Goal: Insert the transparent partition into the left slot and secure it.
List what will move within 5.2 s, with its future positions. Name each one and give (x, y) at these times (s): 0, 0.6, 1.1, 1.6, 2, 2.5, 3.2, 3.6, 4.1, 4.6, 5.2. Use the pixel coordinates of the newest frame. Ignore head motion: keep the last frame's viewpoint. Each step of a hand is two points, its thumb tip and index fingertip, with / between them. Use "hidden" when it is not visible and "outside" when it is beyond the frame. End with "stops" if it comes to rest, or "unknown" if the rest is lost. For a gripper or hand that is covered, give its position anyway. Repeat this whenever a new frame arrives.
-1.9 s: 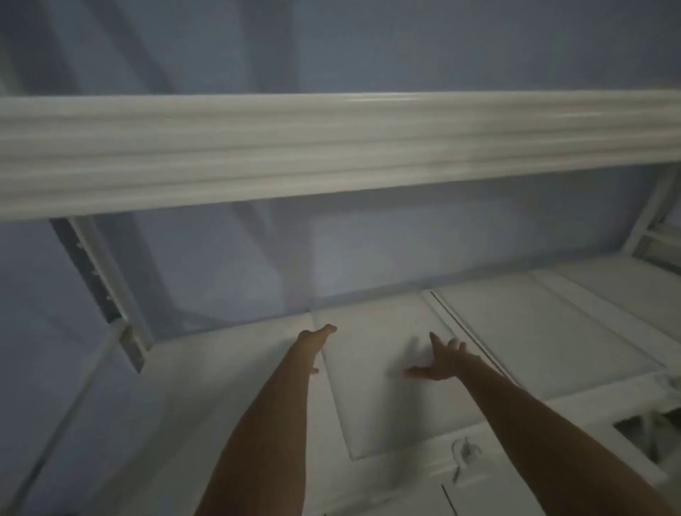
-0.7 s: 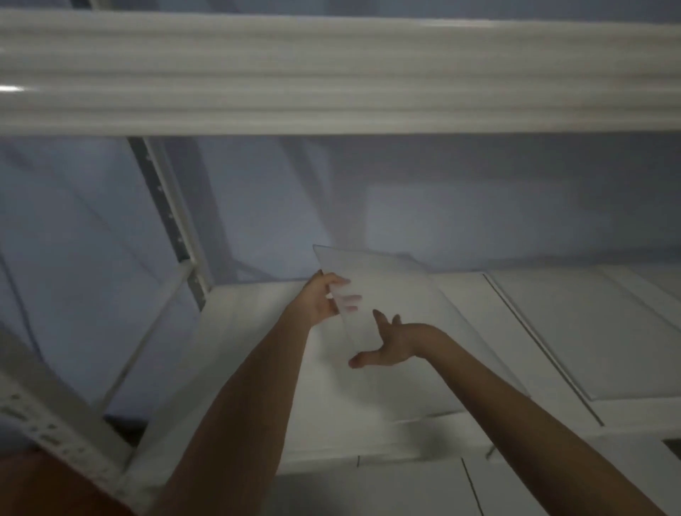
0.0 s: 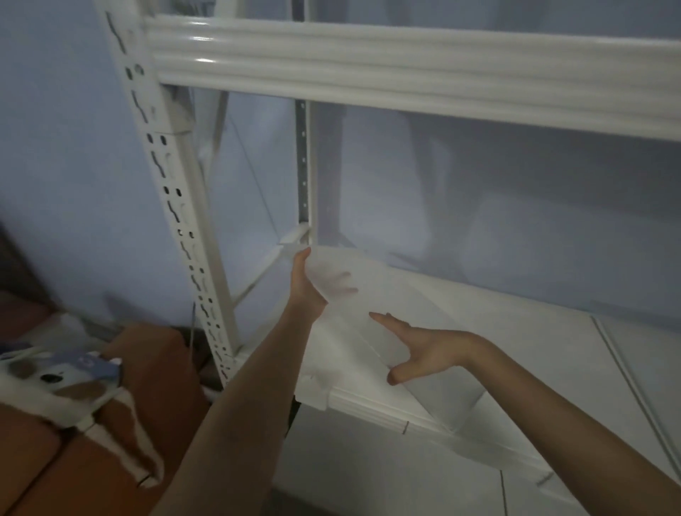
transparent partition panel: (392, 330) (322, 270) (319, 233) (328, 232) (329, 234) (328, 233) (339, 233) (343, 237) (335, 232) (332, 247) (329, 243)
left hand: (313, 249)/(342, 254) (283, 217)/(266, 173) (301, 188)/(299, 137) (326, 171)/(317, 111) (327, 174)/(319, 116) (325, 175)/(316, 116) (342, 181)/(341, 102) (347, 186)/(357, 107) (329, 189)/(334, 111) (323, 217)/(333, 134) (338, 206)/(328, 115)
right hand: (382, 380)/(372, 310) (349, 375)/(343, 290) (299, 347)/(328, 266) (297, 332)/(326, 258) (295, 335)/(324, 262) (293, 338)/(322, 262) (296, 331)/(339, 254) (297, 332)/(342, 259) (293, 336)/(334, 257) (291, 345)/(334, 270) (291, 350)/(325, 290)

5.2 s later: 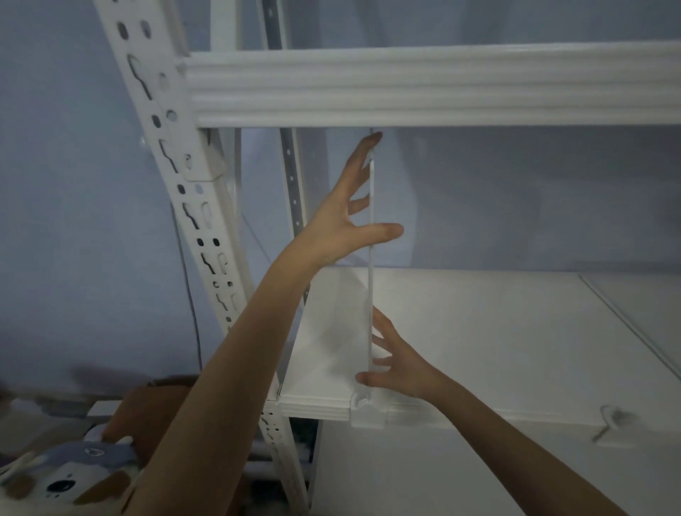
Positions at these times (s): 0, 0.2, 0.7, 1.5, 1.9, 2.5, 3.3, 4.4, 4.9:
transparent partition panel: (370, 261) (372, 260) (372, 260) (372, 260) (373, 251) (374, 244) (418, 249) (487, 259) (568, 277)
white plastic slotted clip: (367, 412) (367, 412) (364, 405) (369, 412) (371, 413) (377, 413) (416, 417) (472, 420) (472, 420)
left hand: (404, 226)/(376, 136) (378, 309)/(333, 237) (370, 417)/(366, 378) (368, 413)/(362, 388) (377, 416)/(362, 388) (380, 415)/(364, 385) (420, 418)/(403, 387) (474, 423)/(458, 397) (634, 485)/(571, 436)
right hand: (353, 379)/(364, 308) (390, 382)/(386, 375) (372, 399)/(365, 423) (363, 404)/(357, 414) (362, 401)/(359, 406) (371, 404)/(372, 404) (411, 407)/(413, 411) (476, 413)/(463, 416) outside

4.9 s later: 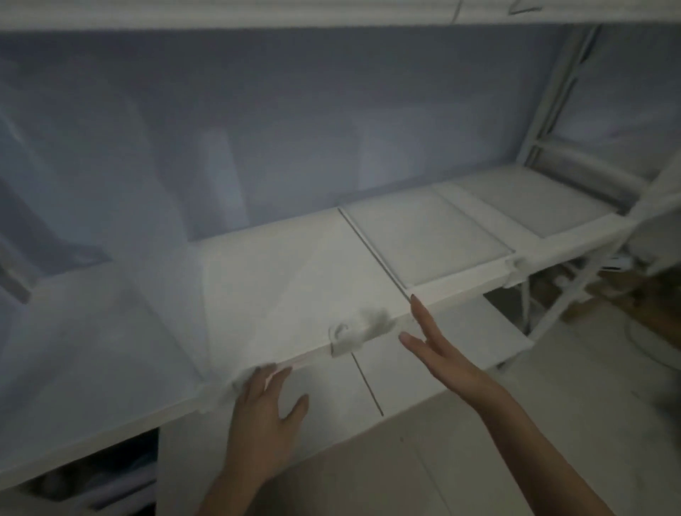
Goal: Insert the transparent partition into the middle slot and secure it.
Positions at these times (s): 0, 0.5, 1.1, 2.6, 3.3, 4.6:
transparent partition panel: (426, 234) (426, 234) (426, 234) (415, 235) (385, 222) (297, 198)
left hand: (304, 400)/(289, 369) (407, 294)/(381, 258) (402, 237)/(375, 215) (397, 200)/(373, 196) (349, 188)/(319, 176) (294, 116)/(260, 70)
right hand: (396, 330)/(408, 293) (454, 308)/(492, 261) (453, 245)/(476, 210) (464, 239)/(450, 210) (388, 272)/(370, 210) (323, 290)/(317, 213)

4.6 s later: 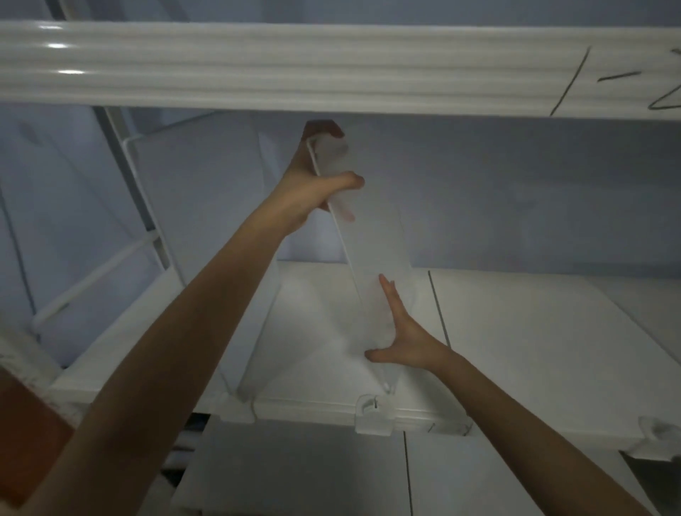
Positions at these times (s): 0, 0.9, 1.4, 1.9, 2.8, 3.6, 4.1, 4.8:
transparent partition panel: (367, 255) (375, 244) (377, 245) (377, 244) (377, 247) (380, 252) (385, 253) (389, 256)
left hand: (365, 184)/(345, 140) (401, 171)/(387, 109) (401, 171)/(386, 115) (405, 175)/(381, 114) (398, 180)/(376, 123) (409, 200)/(386, 144) (412, 223)/(394, 147) (380, 309)/(358, 215)
right hand: (359, 357)/(382, 275) (353, 364)/(374, 274) (361, 368)/(377, 281) (358, 370)/(377, 282) (359, 373)/(375, 284) (359, 379)/(376, 288) (357, 387)/(373, 300) (398, 395)/(394, 375)

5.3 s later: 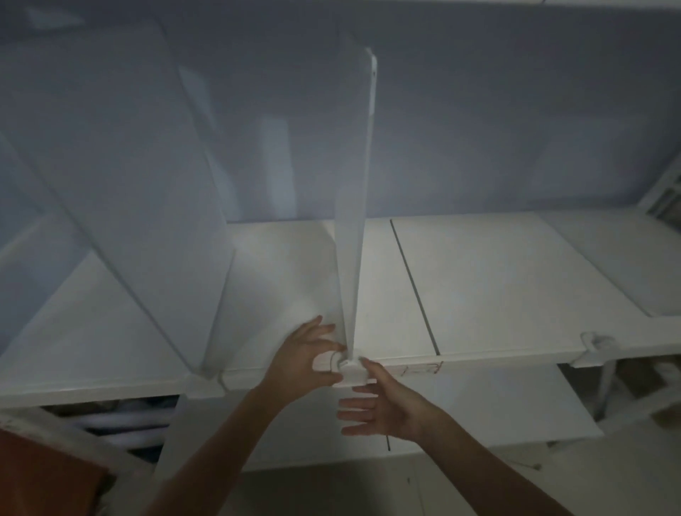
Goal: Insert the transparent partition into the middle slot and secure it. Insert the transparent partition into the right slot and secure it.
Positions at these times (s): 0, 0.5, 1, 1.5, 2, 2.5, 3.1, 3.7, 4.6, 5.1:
transparent partition panel: (354, 202) (349, 201) (344, 196) (356, 188) (411, 184) (432, 184) (451, 187) (551, 205) stops
white plastic slotted clip: (352, 370) (351, 371) (353, 373) (366, 372) (406, 368) (425, 367) (441, 367) (434, 365) stops
left hand: (346, 377)/(343, 348) (344, 372)/(341, 361) (345, 377)/(336, 364) (360, 383)/(354, 366) (404, 375)/(397, 354) (424, 371)/(411, 347) (441, 367)/(428, 343) (477, 396)/(443, 378) (654, 284)/(612, 242) (629, 244)/(587, 215)
right hand: (353, 363)/(344, 396) (341, 358)/(339, 367) (342, 365)/(342, 369) (357, 364)/(357, 368) (398, 360)/(393, 363) (417, 358)/(414, 366) (437, 357)/(436, 365) (582, 358)/(533, 364) outside outside

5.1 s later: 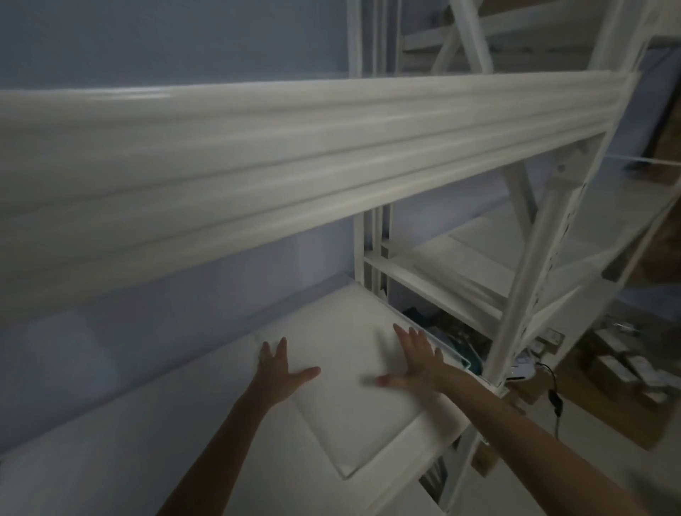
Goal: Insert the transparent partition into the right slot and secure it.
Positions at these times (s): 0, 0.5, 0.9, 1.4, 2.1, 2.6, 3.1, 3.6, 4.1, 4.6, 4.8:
transparent partition panel: (356, 372) (358, 370) (360, 374) (369, 379) (383, 387) (326, 397) (162, 450) (101, 484) (121, 462) (154, 448) (154, 441)
left hand: (318, 367)/(280, 337) (304, 342)/(266, 332) (264, 340)/(259, 352) (286, 373)/(256, 341) (287, 379)/(286, 368) (187, 394)/(103, 393) (78, 494)/outside (70, 409)/outside (105, 413)/outside (155, 369)/(34, 209) (157, 372)/(17, 210)
right hand: (373, 381)/(396, 322) (372, 367)/(387, 318) (382, 372)/(388, 329) (377, 381)/(371, 330) (396, 475)/(348, 389) (413, 468)/(332, 404) outside/(226, 436) outside/(142, 451) outside/(158, 454) outside/(180, 445) outside/(187, 441)

